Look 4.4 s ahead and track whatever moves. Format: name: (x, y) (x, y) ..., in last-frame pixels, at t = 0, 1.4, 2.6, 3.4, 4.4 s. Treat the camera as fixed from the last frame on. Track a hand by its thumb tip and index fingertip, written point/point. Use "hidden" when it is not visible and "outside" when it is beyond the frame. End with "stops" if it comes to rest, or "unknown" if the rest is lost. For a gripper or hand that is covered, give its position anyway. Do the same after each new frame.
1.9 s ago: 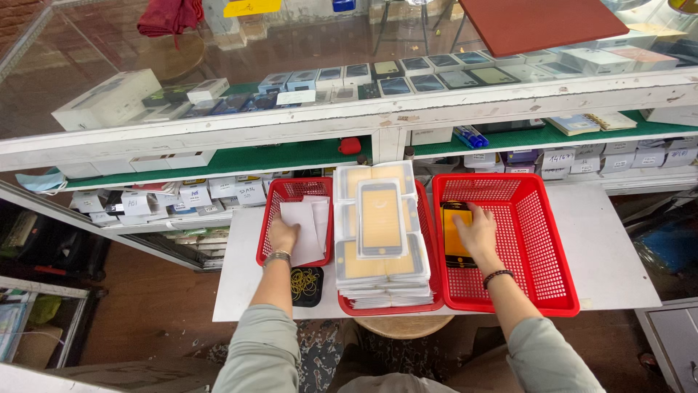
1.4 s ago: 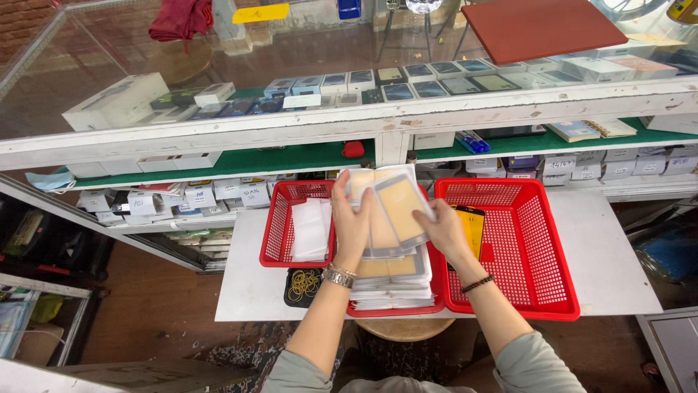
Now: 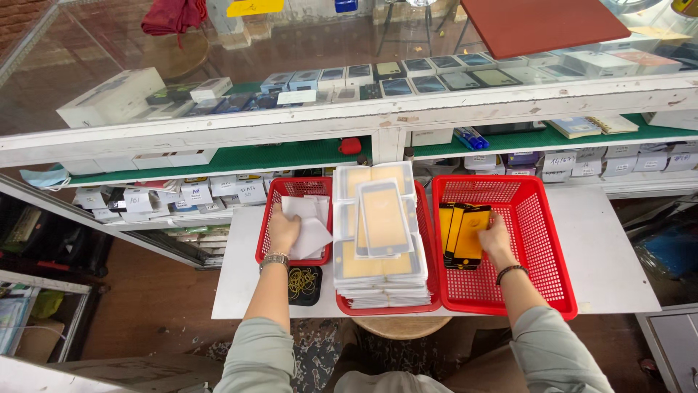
yellow and black screen protector: (384, 218) (385, 193) (457, 231) (465, 237) (465, 237)
white paper sleeve: (384, 218) (386, 200) (304, 235) (307, 230) hidden
yellow and black screen protector: hidden hidden (380, 219) (391, 199) (480, 195)
white paper sleeve: hidden hidden (380, 219) (391, 198) (326, 220)
left hand: (300, 210)/(286, 200) (392, 190)/(395, 189) (303, 218)/(281, 207) (378, 180)/(360, 170) (322, 204)/(316, 200)
right hand: (476, 227)/(488, 206) (420, 183)/(416, 177) (455, 229)/(479, 211) (405, 198)/(403, 197) (495, 177)/(492, 158)

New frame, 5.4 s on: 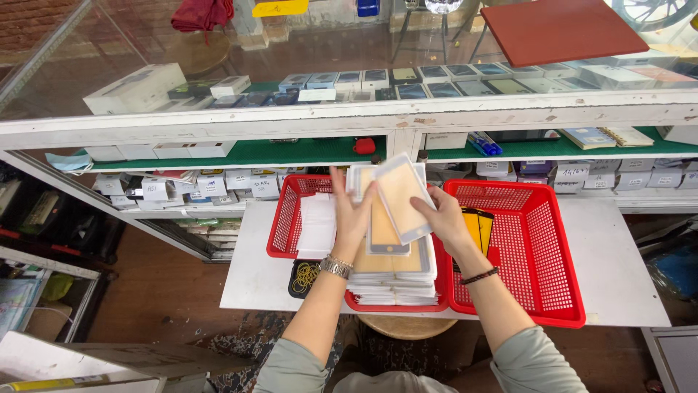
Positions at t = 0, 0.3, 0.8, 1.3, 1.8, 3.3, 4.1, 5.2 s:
yellow and black screen protector: (405, 200) (388, 194) (408, 222) (470, 165) (470, 239) (473, 238) (473, 238) hidden
white paper sleeve: (405, 200) (388, 194) (407, 227) (407, 236) (312, 228) (317, 227) hidden hidden
yellow and black screen protector: (385, 226) (385, 226) (385, 226) (385, 226) (385, 226) (406, 197) (502, 201) (468, 241)
white paper sleeve: (385, 226) (385, 226) (385, 226) (385, 226) (385, 226) (408, 207) (355, 206) (315, 225)
yellow and black screen protector: hidden hidden hidden hidden hidden hidden (395, 221) (391, 203)
white paper sleeve: hidden hidden hidden hidden hidden hidden (395, 221) (391, 203)
left hand: (374, 184)/(339, 167) (385, 173)/(390, 171) (422, 219)/(421, 218) (417, 218)/(418, 216) (303, 214)/(289, 211) (407, 189)/(410, 187) (358, 192)/(358, 195) (384, 178)/(388, 175)
right hand: (411, 201)/(413, 197) (403, 218)/(398, 213) (436, 183)/(432, 188) (481, 170)/(474, 163) (471, 234)/(494, 220) (411, 211)/(403, 205) (507, 199)/(509, 196) (402, 215)/(399, 210)

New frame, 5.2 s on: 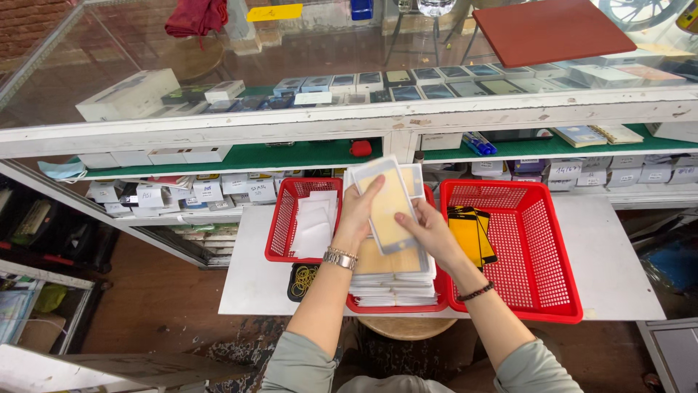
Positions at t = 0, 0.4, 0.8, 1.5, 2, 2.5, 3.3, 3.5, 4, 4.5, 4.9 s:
yellow and black screen protector: (388, 204) (410, 199) (505, 174) (465, 239) stops
white paper sleeve: (388, 204) (406, 212) (383, 233) (315, 227) stops
yellow and black screen protector: hidden hidden hidden (384, 257) (389, 254) (392, 212) (388, 228) (386, 226) (396, 227) (386, 227) (386, 223)
white paper sleeve: hidden hidden hidden (384, 257) (389, 254) (392, 212) (388, 228) (386, 226) (396, 227) (386, 227) (386, 223)
bundle of sleeved screen protectors: (383, 258) (383, 258) (383, 258) (383, 258) (387, 254) (393, 214) (387, 230) (385, 228) (395, 230) (386, 231) (385, 227)
left hand: (381, 179)/(384, 176) (415, 201)/(417, 198) (390, 208)/(392, 206) (317, 222)/(284, 192) (400, 294)/(394, 231) (399, 246)/(385, 197) (395, 239)/(388, 203) (395, 236)/(385, 201) (402, 237)/(393, 199) (380, 201)/(382, 192) (308, 259)/(307, 259)
right hand: (399, 216)/(397, 211) (426, 197)/(426, 195) (526, 157)/(526, 149) (444, 212)/(467, 192) (414, 249)/(426, 229) (422, 204)/(417, 197) (395, 229)/(400, 226) (393, 230)/(396, 231) (421, 172)/(418, 174) (388, 198)/(386, 201) (387, 194)/(382, 191)

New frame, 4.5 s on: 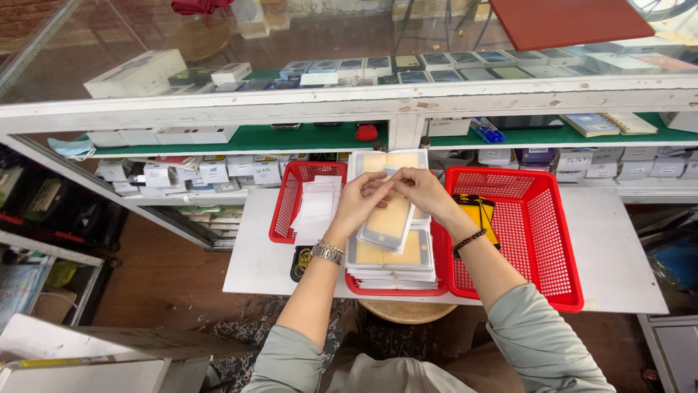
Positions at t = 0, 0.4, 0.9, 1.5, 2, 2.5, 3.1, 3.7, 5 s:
yellow and black screen protector: (389, 214) (390, 210) (390, 207) (392, 208) (404, 202) (404, 183) (435, 157) (468, 228) (473, 225)
white paper sleeve: (389, 214) (390, 210) (390, 207) (392, 208) (404, 202) (405, 183) (415, 223) (311, 203) (312, 213)
yellow and black screen protector: hidden hidden hidden hidden hidden hidden hidden (390, 212) (404, 168)
white paper sleeve: hidden hidden hidden hidden hidden hidden hidden (390, 212) (404, 180)
left hand: (384, 187)/(386, 178) (311, 242)/(310, 243) (311, 240)/(303, 250) (333, 229)/(327, 213) (345, 173)/(339, 160) (408, 162)/(413, 161) (429, 202)/(430, 199) (306, 194)/(304, 190) (403, 165)/(409, 166)
right hand: (392, 184)/(390, 187) (391, 180)/(387, 177) (412, 175)/(419, 177) (396, 212)/(422, 211) (408, 206)/(425, 209) (410, 202)/(405, 190) (455, 136)/(448, 133) (473, 222)/(487, 208) (419, 190)/(419, 183)

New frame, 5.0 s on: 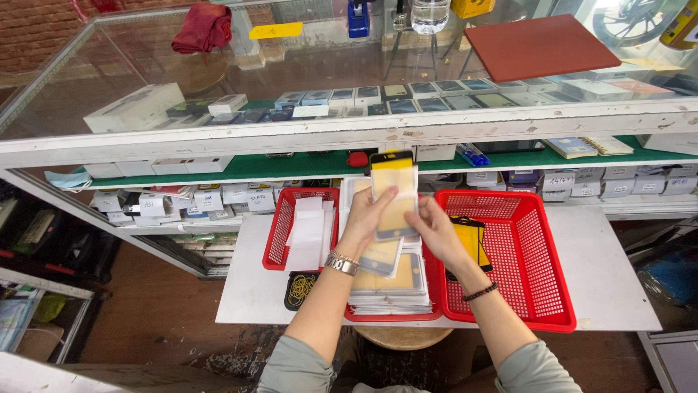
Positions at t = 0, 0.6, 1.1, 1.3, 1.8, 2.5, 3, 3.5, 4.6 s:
yellow and black screen protector: (394, 193) (454, 182) (462, 246) (462, 246) (462, 246) (462, 246) (462, 246) hidden hidden
white paper sleeve: (395, 204) (396, 245) (301, 242) (303, 245) (305, 241) (305, 241) (305, 241) hidden hidden
yellow and black screen protector: hidden hidden (384, 236) (384, 236) (416, 213) (387, 214) (416, 194) (467, 244) (468, 245)
white paper sleeve: hidden hidden (384, 236) (384, 236) (416, 213) (387, 219) (398, 239) (355, 217) (305, 232)
yellow and black screen protector: hidden hidden hidden hidden (382, 237) (382, 237) (382, 237) (382, 237) (393, 212)
white paper sleeve: hidden hidden hidden hidden (382, 237) (382, 237) (382, 237) (382, 237) (393, 212)
left hand: (394, 190)/(400, 190) (406, 223)/(409, 221) (297, 228)/(288, 215) (301, 234)/(286, 218) (344, 193)/(315, 176) (390, 204)/(395, 207) (410, 221)/(413, 218) (358, 196)/(352, 196) (379, 184)/(374, 176)
right hand: (411, 213)/(411, 207) (471, 182)/(474, 168) (466, 229)/(481, 222) (443, 216)/(463, 205) (417, 211)/(422, 207) (412, 209)/(409, 205) (432, 178)/(423, 177) (474, 235)/(481, 226) (405, 207)/(404, 203)

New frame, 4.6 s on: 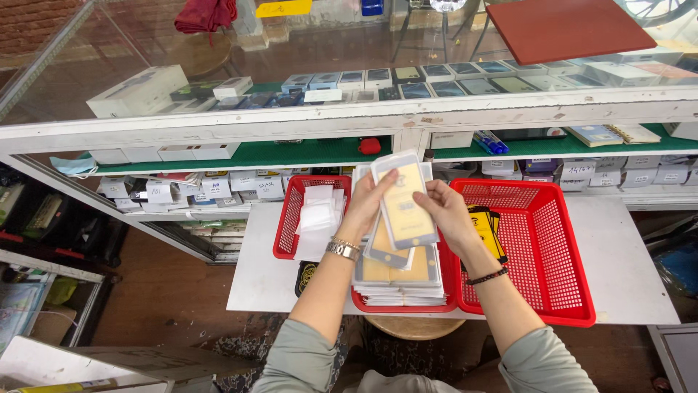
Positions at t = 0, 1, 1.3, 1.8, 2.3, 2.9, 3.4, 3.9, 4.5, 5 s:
yellow and black screen protector: (406, 201) (502, 204) (477, 235) (476, 237) (476, 237) (476, 237) (476, 237) hidden hidden hidden
white paper sleeve: (406, 201) (372, 209) (311, 226) (321, 230) (316, 230) (316, 230) hidden hidden hidden hidden
yellow and black screen protector: hidden (394, 226) (394, 226) (394, 226) (412, 200) (411, 210) (492, 219) (475, 239) (482, 236) (482, 236)
white paper sleeve: hidden (394, 226) (394, 226) (394, 226) (412, 200) (405, 221) (318, 216) (326, 229) (318, 230) (318, 230)
screen protector in white sleeve: hidden hidden hidden hidden (393, 227) (393, 227) (393, 227) (393, 227) (418, 213) (418, 207)
left hand: (391, 172)/(385, 163) (367, 183)/(368, 182) (306, 210)/(295, 197) (316, 222)/(287, 196) (388, 168)/(356, 147) (416, 199)/(419, 199) (309, 196)/(300, 188) (321, 205)/(296, 177) (377, 190)/(364, 173) (382, 177)/(344, 168)
right hand: (417, 196)/(416, 192) (520, 186)/(526, 177) (482, 225)/(490, 204) (409, 219)/(440, 191) (418, 199)/(423, 197) (432, 181)/(424, 179) (501, 200)/(506, 194) (469, 207)/(489, 199) (431, 209)/(435, 213) (431, 194)/(431, 196)

